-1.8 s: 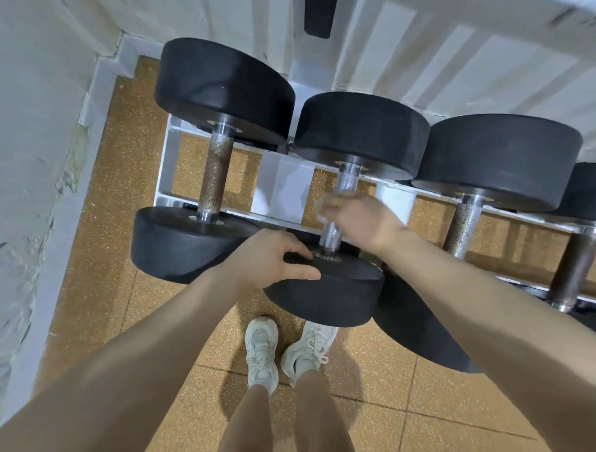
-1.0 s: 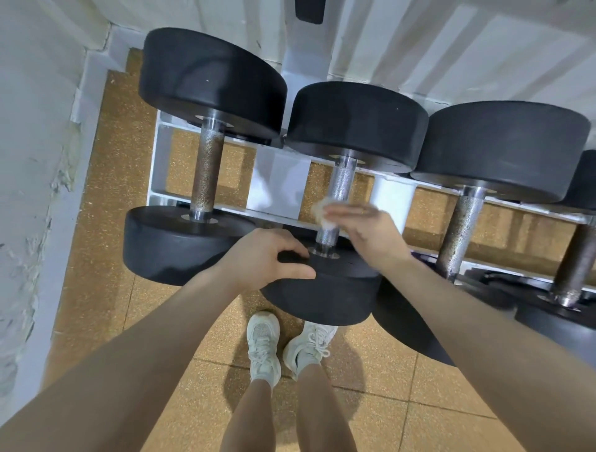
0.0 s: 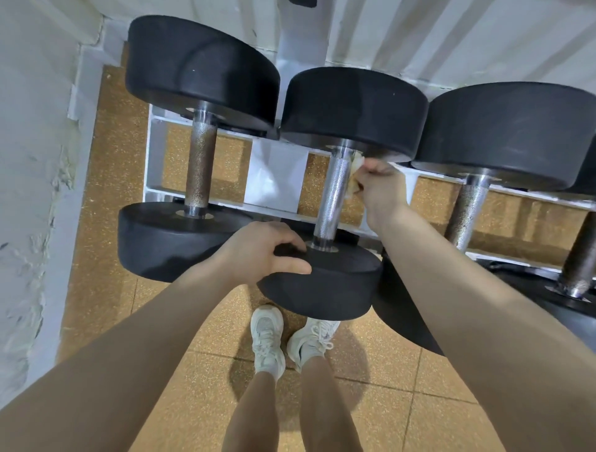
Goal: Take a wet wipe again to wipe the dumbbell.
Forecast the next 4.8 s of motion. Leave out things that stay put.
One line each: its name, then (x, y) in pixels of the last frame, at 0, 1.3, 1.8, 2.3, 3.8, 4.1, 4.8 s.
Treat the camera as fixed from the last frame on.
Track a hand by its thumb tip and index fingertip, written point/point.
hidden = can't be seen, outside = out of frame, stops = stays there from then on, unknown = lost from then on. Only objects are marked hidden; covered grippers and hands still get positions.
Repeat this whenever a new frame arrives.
crumpled stained wet wipe: (356, 171) (358, 176) (353, 189) (352, 187) (311, 227) (324, 234) (478, 286)
left hand: (310, 267)/(308, 247) (310, 267)/(308, 248) (310, 267)/(308, 248) (310, 267)/(308, 248) (314, 268)/(305, 247) (299, 259)/(292, 242) (405, 308)/(407, 295)
right hand: (359, 178)/(353, 170) (365, 175)/(359, 167) (343, 199)/(348, 188) (345, 200)/(344, 184) (325, 228)/(308, 223) (325, 218)/(314, 223) (492, 282)/(479, 264)

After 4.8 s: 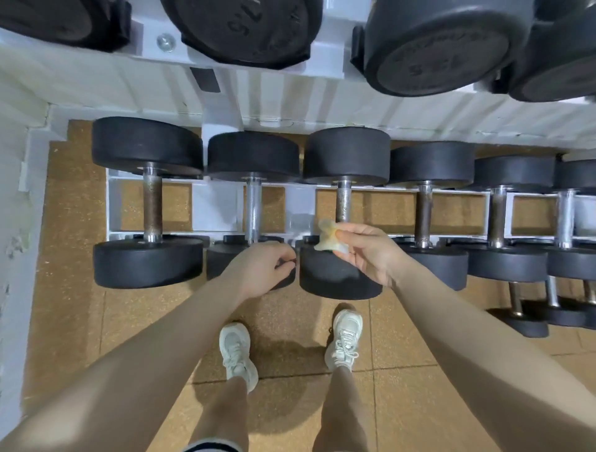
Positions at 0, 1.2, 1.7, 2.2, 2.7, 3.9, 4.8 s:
crumpled stained wet wipe: (329, 239) hidden (339, 235) (339, 220) (344, 197) (354, 231) hidden
left hand: (292, 259)/(297, 254) (338, 257)/(334, 245) stops
right hand: (334, 234)/(327, 227) (354, 235)/(349, 234) (344, 235)/(337, 236) (347, 224)/(337, 222) (347, 199)/(345, 199) (355, 235)/(356, 228) (340, 210)/(322, 202)

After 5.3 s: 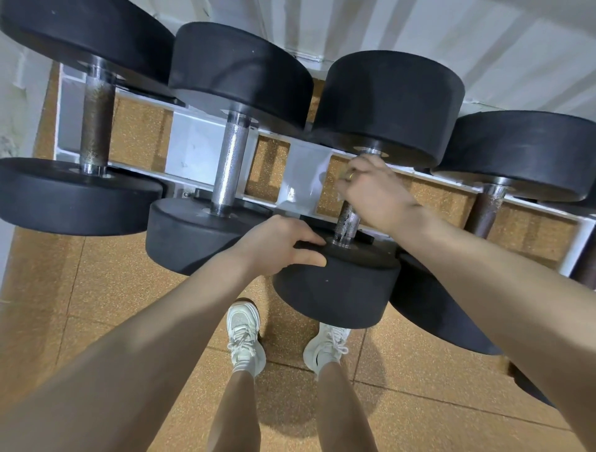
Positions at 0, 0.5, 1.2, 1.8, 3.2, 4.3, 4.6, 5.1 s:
crumpled stained wet wipe: hidden (344, 175) (331, 213) hidden (377, 180) (338, 193) (334, 193) (343, 177)
right hand: (357, 190)/(335, 169) (374, 181)/(352, 168) (343, 233)/(329, 225) (363, 240)/(357, 228) (388, 188)/(376, 183) (362, 196)/(345, 177) (366, 203)/(335, 179) (358, 197)/(347, 198)

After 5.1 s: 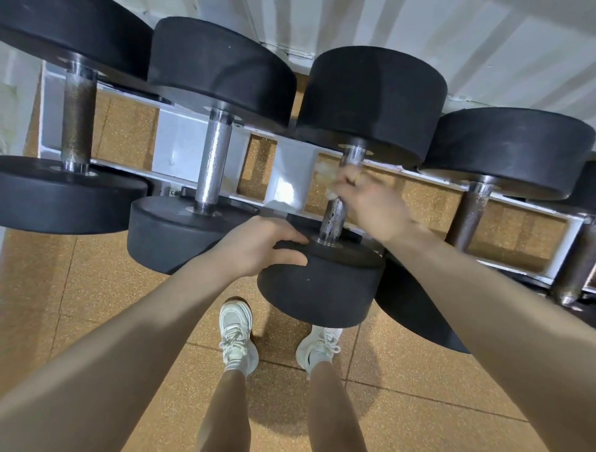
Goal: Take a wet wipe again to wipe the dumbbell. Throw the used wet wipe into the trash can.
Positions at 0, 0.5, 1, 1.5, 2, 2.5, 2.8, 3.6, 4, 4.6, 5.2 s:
crumpled stained wet wipe: (327, 175) (342, 186) (359, 191) (369, 184) (362, 194) (316, 210) (338, 231) outside outside hidden hidden
left hand: (305, 258)/(308, 236) (305, 259)/(307, 237) (305, 259)/(308, 237) (305, 259)/(308, 237) (305, 259)/(307, 236) (307, 253)/(307, 231) (325, 227)/(311, 169) outside unknown
right hand: (341, 195)/(331, 196) (349, 197)/(341, 190) (354, 197)/(351, 197) (367, 182)/(373, 178) (366, 206)/(356, 213) (331, 222)/(322, 220) (351, 249)/(338, 233) outside unknown

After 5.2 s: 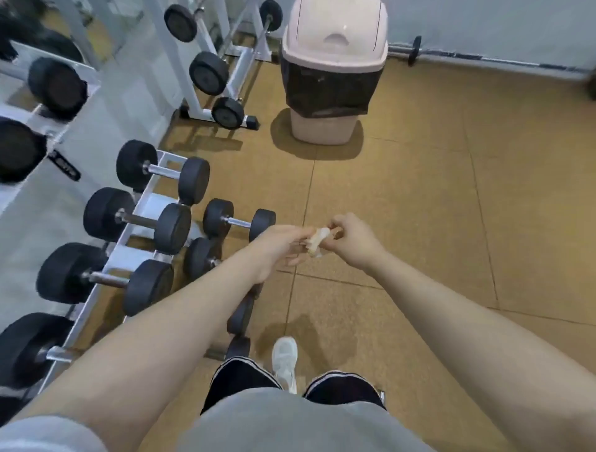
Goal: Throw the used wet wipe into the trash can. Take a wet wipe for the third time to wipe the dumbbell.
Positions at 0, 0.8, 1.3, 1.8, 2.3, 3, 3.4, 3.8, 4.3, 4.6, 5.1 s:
crumpled stained wet wipe: (318, 241) (358, 18) (345, 21) (334, 47) hidden hidden hidden hidden hidden hidden hidden
pink trash can lid: (337, 23) (337, 23) (339, 6) outside outside outside hidden hidden hidden hidden hidden
left hand: (316, 231)/(318, 238) (358, 10)/(358, 13) (325, 17)/(324, 23) (319, 21)/(321, 25) (338, 9)/(341, 15) (459, 85)/(460, 94) (533, 204)/(532, 216) outside outside outside outside
right hand: (318, 240)/(326, 238) (357, 12)/(354, 12) (353, 18)/(351, 19) (342, 43)/(343, 46) (361, 12)/(360, 18) (465, 118)/(463, 129) (511, 257)/(503, 269) outside outside outside outside

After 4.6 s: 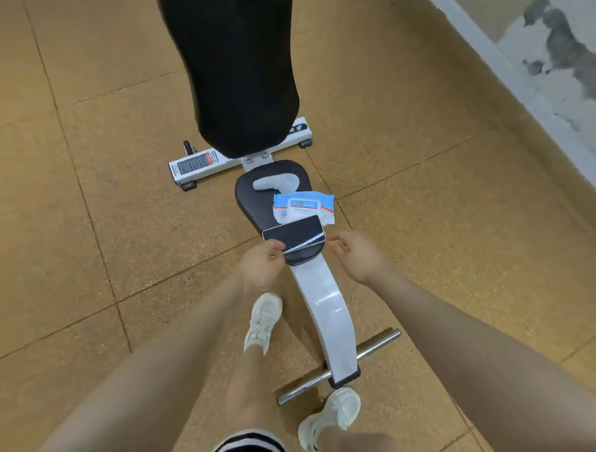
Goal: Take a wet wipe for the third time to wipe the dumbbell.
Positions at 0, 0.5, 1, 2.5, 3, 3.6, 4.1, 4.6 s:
blue and white wet wipe pack: (304, 207) (300, 204) (298, 198) (295, 196) (293, 197) (296, 196) (297, 193) (293, 190)
left hand: (279, 255)/(285, 244) (280, 207)/(291, 197) (290, 209)/(291, 187) (285, 210)/(287, 193) (286, 207)/(287, 191) (287, 207)/(287, 190) (284, 213)/(287, 195) (291, 205)/(302, 190)
right hand: (332, 240)/(327, 237) (311, 202)/(303, 200) (300, 207)/(299, 187) (300, 193)/(296, 191) (300, 188)/(298, 190) (304, 185)/(305, 187) (308, 178)/(312, 185) (307, 179)/(305, 180)

